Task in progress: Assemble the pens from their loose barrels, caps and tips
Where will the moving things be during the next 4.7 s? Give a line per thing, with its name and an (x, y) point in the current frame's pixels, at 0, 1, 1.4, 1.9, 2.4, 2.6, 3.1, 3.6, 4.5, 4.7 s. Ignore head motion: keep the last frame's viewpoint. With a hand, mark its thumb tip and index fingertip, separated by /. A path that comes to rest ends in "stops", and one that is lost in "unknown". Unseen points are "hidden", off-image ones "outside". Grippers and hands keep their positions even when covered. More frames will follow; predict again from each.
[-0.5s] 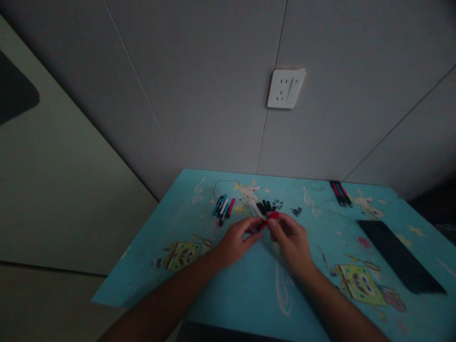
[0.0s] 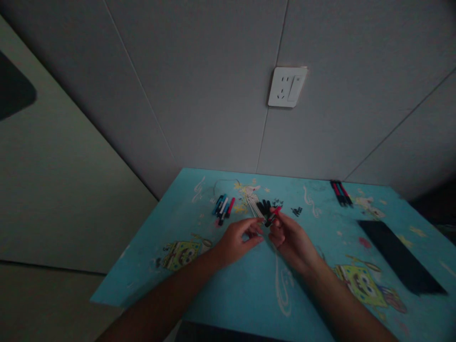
red pen barrel: (274, 213) (238, 209) (245, 214) (242, 215) (244, 219) (245, 220) (252, 231) (252, 230) (251, 228) hidden
white ink refill: hidden hidden hidden (257, 211) (248, 217) (250, 215) (267, 221) (261, 224) (260, 221) (253, 216)
left hand: (263, 240)/(264, 221) (242, 213)/(242, 203) (248, 221)/(250, 204) (246, 220)/(247, 207) (250, 221)/(252, 225) (251, 224)/(251, 229) (257, 232)/(258, 235) (257, 232)/(259, 235) (256, 229)/(256, 234) (253, 224)/(251, 231)
right hand: (280, 213)/(271, 210) (263, 222)/(265, 225) (265, 220)/(267, 224) (270, 220)/(268, 222) (259, 227)/(258, 231) (258, 228)/(256, 229) (279, 219)/(273, 219) (261, 229)/(261, 234) (263, 225)/(259, 226) (289, 213)/(286, 212)

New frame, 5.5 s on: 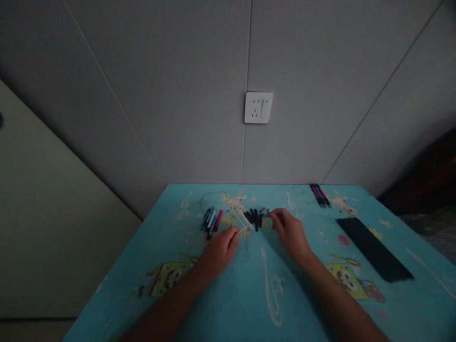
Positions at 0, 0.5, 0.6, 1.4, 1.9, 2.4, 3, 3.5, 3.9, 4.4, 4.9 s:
black pen grip: hidden hidden hidden hidden (257, 221) (261, 226) (258, 221) (258, 220) (256, 220) (254, 224) (246, 233)
right hand: (273, 215)/(270, 216) (259, 227)/(254, 227) (259, 228)/(253, 227) (258, 230)/(253, 228) (258, 228)/(255, 219) (259, 228)/(258, 220) (257, 226)/(253, 223) (258, 223)/(259, 226) (256, 225)/(256, 227) (254, 228)/(252, 230) (245, 238)/(245, 236)

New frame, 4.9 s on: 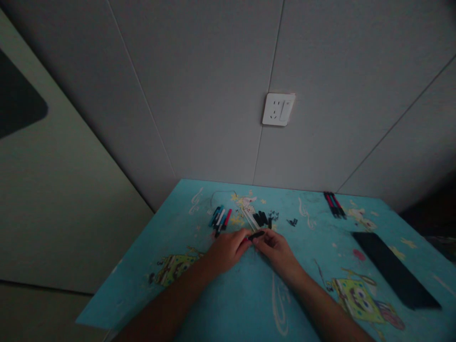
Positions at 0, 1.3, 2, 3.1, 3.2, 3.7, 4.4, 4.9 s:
red pen barrel: (246, 240) hidden hidden (247, 238) (247, 238) (234, 225) hidden hidden
black pen grip: (256, 236) (253, 238) (255, 242) (257, 238) (257, 239) (242, 217) (253, 230) (254, 235)
left hand: (250, 243)/(251, 237) (248, 242)/(246, 245) (249, 242)/(250, 241) (250, 241)/(250, 239) (249, 240)/(249, 239) (240, 226)/(241, 217) (246, 235)/(252, 228) (247, 238)/(254, 233)
right hand: (255, 240)/(254, 238) (258, 244)/(255, 235) (261, 238)/(261, 244) (261, 243)/(257, 240) (264, 241)/(259, 238) (282, 221)/(276, 213) (270, 231)/(265, 228) (265, 236)/(262, 237)

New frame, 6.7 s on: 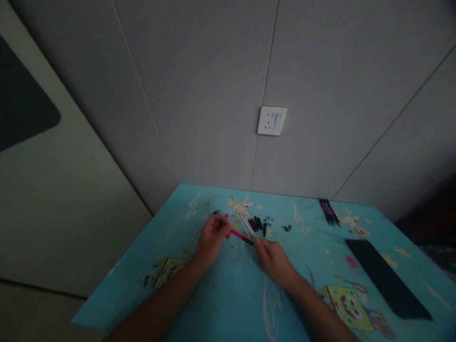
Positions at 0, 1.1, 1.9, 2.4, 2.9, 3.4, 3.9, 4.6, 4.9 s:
red pen barrel: (236, 234) (234, 231) (231, 230) (241, 227) (322, 202) (337, 210) (333, 210) stops
black pen grip: (249, 241) (241, 246) (237, 244) (250, 239) (326, 216) hidden hidden (337, 220) (337, 220)
left hand: (230, 226)/(226, 223) (228, 225)/(225, 212) (229, 225)/(221, 209) (233, 232)/(225, 215) (233, 249)/(241, 249) (235, 252)/(245, 253) (237, 254)/(246, 257) (226, 233)/(226, 224) (224, 234)/(223, 232)
right hand: (256, 241)/(258, 257) (244, 254)/(246, 271) (240, 262)/(238, 262) (251, 246)/(248, 244) (324, 217)/(324, 217) (345, 224)/(352, 223) (344, 221)/(348, 226) (259, 248)/(253, 243) (253, 253)/(247, 250)

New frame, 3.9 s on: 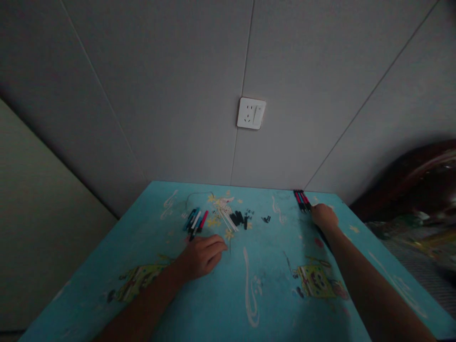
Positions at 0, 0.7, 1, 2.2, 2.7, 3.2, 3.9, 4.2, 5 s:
red pen barrel: (203, 221) (203, 221) (204, 219) (245, 232) (232, 235) (238, 243) (257, 236) (253, 235) (251, 235)
left hand: (219, 251)/(228, 252) (207, 231)/(207, 221) (205, 232)/(203, 230) (223, 247)/(224, 230) (226, 247)/(228, 229) (235, 252)/(237, 242) (200, 221)/(203, 217) (178, 218)/(183, 212) (184, 213)/(189, 210)
right hand: (314, 208)/(317, 212) (241, 242)/(235, 237) (235, 248)/(229, 245) (241, 241)/(237, 242) (238, 242)/(231, 238) (240, 246)/(236, 246) (252, 239)/(249, 234) (251, 239)/(248, 232) (250, 238)/(246, 231)

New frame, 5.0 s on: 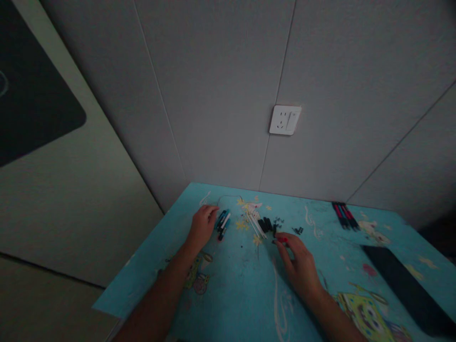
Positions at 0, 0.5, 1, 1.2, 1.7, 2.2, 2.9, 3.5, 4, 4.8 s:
red pen barrel: (284, 241) (265, 248) (264, 249) (263, 248) (262, 250) (256, 248) (249, 247) (246, 244) (244, 242) (253, 250)
white ink refill: hidden hidden hidden hidden hidden (259, 226) (259, 226) (262, 233) (257, 236) (269, 244)
left hand: (216, 212)/(221, 210) (252, 248)/(263, 244) (251, 249)/(261, 244) (251, 248)/(261, 244) (252, 251)/(261, 245) (253, 250)/(255, 246) (253, 249)/(255, 247) (251, 244)/(257, 241) (252, 242)/(255, 237) (258, 250)/(257, 250)
right hand: (281, 247)/(276, 239) (268, 255)/(260, 244) (267, 255)/(260, 245) (268, 255)/(260, 244) (266, 257)/(259, 246) (265, 255)/(258, 242) (271, 245)/(272, 248) (280, 250)/(277, 253) (274, 247)/(271, 250) (275, 245)/(271, 245)

